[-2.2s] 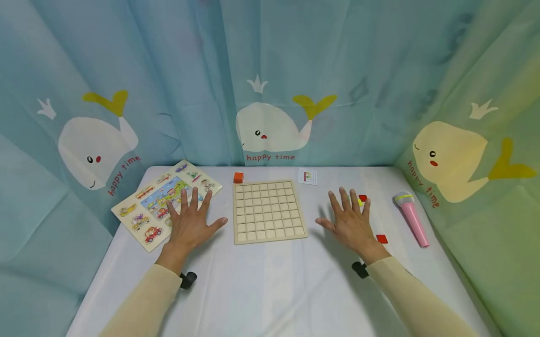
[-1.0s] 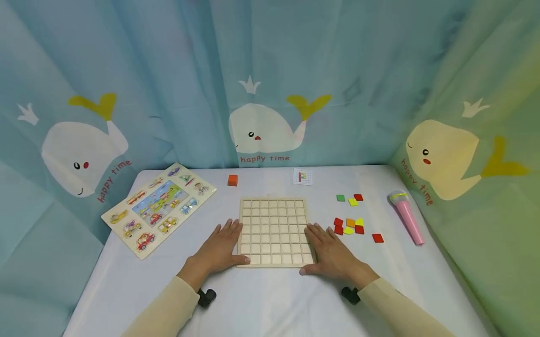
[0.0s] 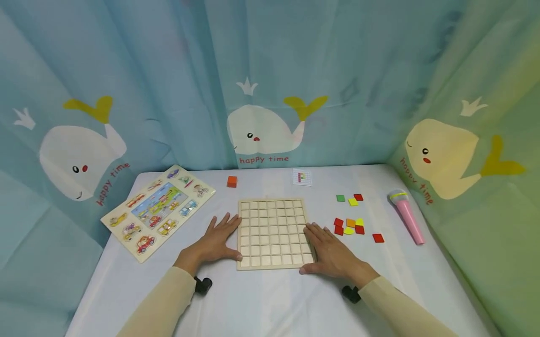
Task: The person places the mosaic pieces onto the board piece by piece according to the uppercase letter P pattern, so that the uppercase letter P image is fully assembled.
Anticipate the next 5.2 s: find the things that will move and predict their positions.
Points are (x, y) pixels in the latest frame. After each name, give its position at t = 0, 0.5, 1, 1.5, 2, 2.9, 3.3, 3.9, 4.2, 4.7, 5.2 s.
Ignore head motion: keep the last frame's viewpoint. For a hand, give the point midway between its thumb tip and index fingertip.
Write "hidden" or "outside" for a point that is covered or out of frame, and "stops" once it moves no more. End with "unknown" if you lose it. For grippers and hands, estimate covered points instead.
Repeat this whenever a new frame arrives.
yellow square tile: (348, 230) (348, 230) (348, 230) (348, 230) (349, 229) (344, 233) (341, 232) (341, 228) (341, 222) (321, 208) (296, 205)
right hand: (312, 250) (317, 243) (355, 216) (368, 211) (358, 231) (354, 233) (352, 234) (352, 230) (353, 223) (333, 210) (307, 205)

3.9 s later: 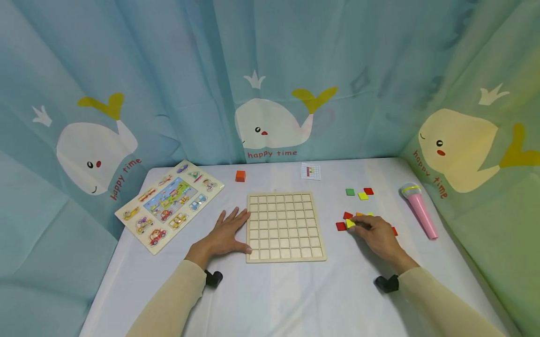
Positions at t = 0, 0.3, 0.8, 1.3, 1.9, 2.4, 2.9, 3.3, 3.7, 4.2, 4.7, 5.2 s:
yellow square tile: (350, 223) (350, 217) (330, 203) (305, 200) (290, 204) stops
right hand: (362, 225) (363, 218) (342, 205) (316, 200) (301, 205) (301, 206) (300, 207) (301, 207) (301, 205) (319, 198) (352, 199) (367, 207)

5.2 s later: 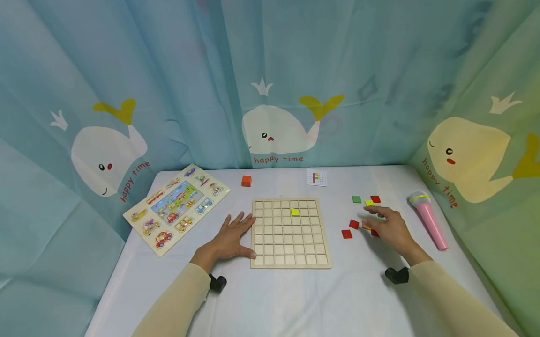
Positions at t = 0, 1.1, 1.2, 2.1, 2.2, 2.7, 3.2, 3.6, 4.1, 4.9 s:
orange square tile: (366, 227) (364, 222) (363, 222) (349, 205) (344, 204) (312, 202) (302, 209) (303, 210) (303, 210) (287, 205)
right hand: (374, 214) (376, 223) (377, 224) (364, 206) (358, 204) (325, 202) (315, 209) (316, 209) (316, 210) (300, 204)

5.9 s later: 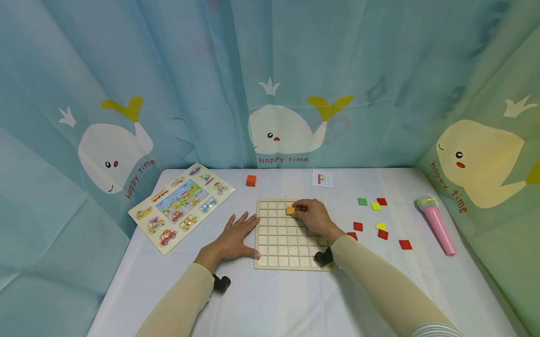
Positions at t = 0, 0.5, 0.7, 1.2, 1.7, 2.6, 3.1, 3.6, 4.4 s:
right hand: (303, 211) (303, 213) (303, 213) (303, 212) (303, 210) (321, 206) (346, 206) (366, 212) (369, 227)

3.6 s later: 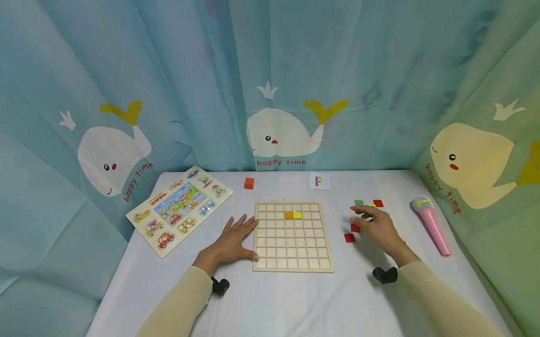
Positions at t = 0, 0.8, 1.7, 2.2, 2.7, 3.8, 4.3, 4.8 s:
red square tile: (355, 227) (355, 227) (352, 219) (330, 208) (298, 205) (282, 209) (281, 213) (280, 215)
right hand: (362, 213) (366, 228) (364, 219) (344, 208) (310, 205) (295, 208) (292, 212) (291, 215)

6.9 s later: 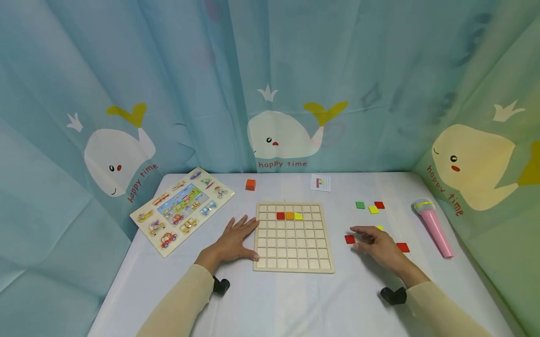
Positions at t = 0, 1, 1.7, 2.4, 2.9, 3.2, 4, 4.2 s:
red square tile: (350, 239) (347, 235) (342, 218) (315, 211) (287, 215) (284, 220) (280, 224) (280, 224)
right hand: (362, 237) (361, 237) (356, 218) (327, 211) (300, 214) (296, 219) (292, 223) (292, 223)

